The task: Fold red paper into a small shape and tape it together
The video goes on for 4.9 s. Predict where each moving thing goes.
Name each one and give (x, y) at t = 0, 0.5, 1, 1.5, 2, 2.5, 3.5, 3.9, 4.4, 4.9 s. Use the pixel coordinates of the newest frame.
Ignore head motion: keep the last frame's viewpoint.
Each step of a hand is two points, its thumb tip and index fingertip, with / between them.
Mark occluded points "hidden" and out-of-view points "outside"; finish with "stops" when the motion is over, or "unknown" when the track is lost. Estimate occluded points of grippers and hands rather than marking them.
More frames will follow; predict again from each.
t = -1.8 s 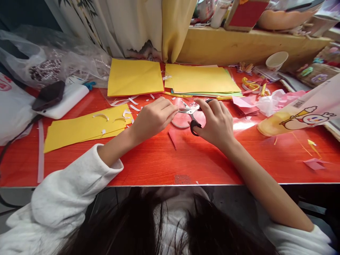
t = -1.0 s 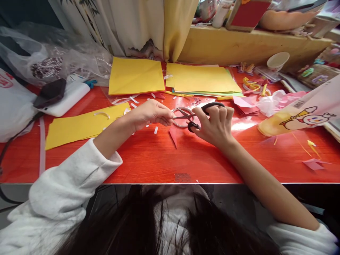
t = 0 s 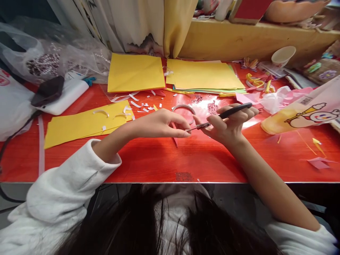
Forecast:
black-handled scissors: (208, 123) (203, 121) (211, 115) (221, 106) (218, 104) (214, 104) (198, 114) (180, 142) (190, 147) (193, 147)
folded red paper piece: (189, 130) (186, 126) (164, 114) (161, 115) (161, 115) (161, 115) (161, 115) (161, 115) hidden hidden
small strip of white tape: hidden hidden hidden hidden (144, 98) (146, 99) (150, 98) (169, 108) (181, 114) (191, 114)
left hand: (189, 137)/(189, 136) (183, 130)/(183, 137) (169, 111)/(172, 113) (148, 104)/(150, 102) (148, 99)/(149, 97) (148, 101)/(151, 97) (152, 98)/(156, 95) (165, 108)/(174, 103) (170, 116)/(183, 110) (179, 123)/(194, 111)

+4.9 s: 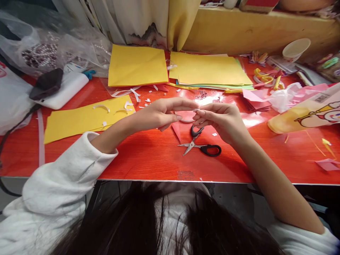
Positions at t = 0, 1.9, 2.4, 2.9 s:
left hand: (183, 120)/(200, 108) (180, 127)/(206, 106) (175, 116)/(190, 101) (176, 119)/(192, 109)
right hand: (198, 113)/(197, 113) (197, 113)/(197, 117) (215, 138)/(218, 140) (217, 135)/(223, 142)

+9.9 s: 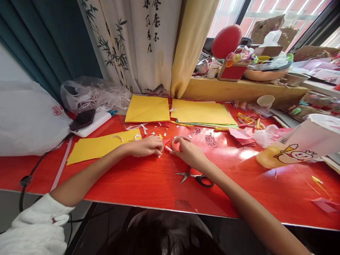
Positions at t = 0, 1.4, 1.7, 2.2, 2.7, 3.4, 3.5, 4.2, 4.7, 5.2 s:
left hand: (163, 152)/(158, 154) (164, 133)/(166, 135) (167, 151)/(169, 147) (167, 145)/(169, 146) (163, 139)/(165, 139) (161, 135)/(164, 136) (162, 137)/(165, 137) (167, 145)/(171, 145) stops
right hand: (173, 149)/(175, 145) (171, 143)/(173, 147) (175, 144)/(172, 142) (172, 149)/(169, 135) (174, 144)/(172, 137) (176, 140)/(175, 136) (175, 142)/(174, 138) (171, 147)/(175, 146) stops

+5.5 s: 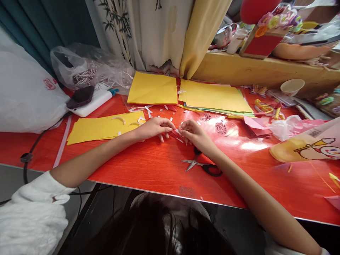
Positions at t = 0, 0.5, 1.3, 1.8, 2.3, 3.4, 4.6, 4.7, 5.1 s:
right hand: (179, 130)/(183, 129) (182, 127)/(185, 125) (179, 132)/(179, 128) (179, 133)/(179, 128) (180, 133)/(180, 128) (179, 134)/(178, 130) (174, 141)/(176, 133) (174, 138)/(180, 139) (175, 137)/(186, 144)

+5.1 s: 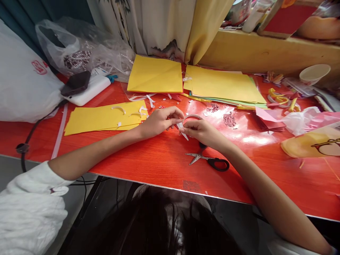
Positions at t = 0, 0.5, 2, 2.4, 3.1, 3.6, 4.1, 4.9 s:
thin tape roll: (193, 123) (193, 123) (186, 114) (191, 111) (193, 109) (193, 110) (196, 112) hidden
left hand: (181, 121)/(183, 120) (182, 125)/(180, 129) (182, 104)/(181, 109) (182, 111)/(189, 99) (183, 106)/(188, 106) (190, 124)/(185, 105) (186, 115)/(191, 115) (173, 139)/(183, 127)
right hand: (179, 129)/(191, 136) (177, 133)/(187, 141) (199, 110)/(190, 118) (191, 120)/(190, 126) (209, 100)/(199, 107) (201, 110)/(194, 112) (210, 96)/(202, 95) (189, 126)/(183, 129)

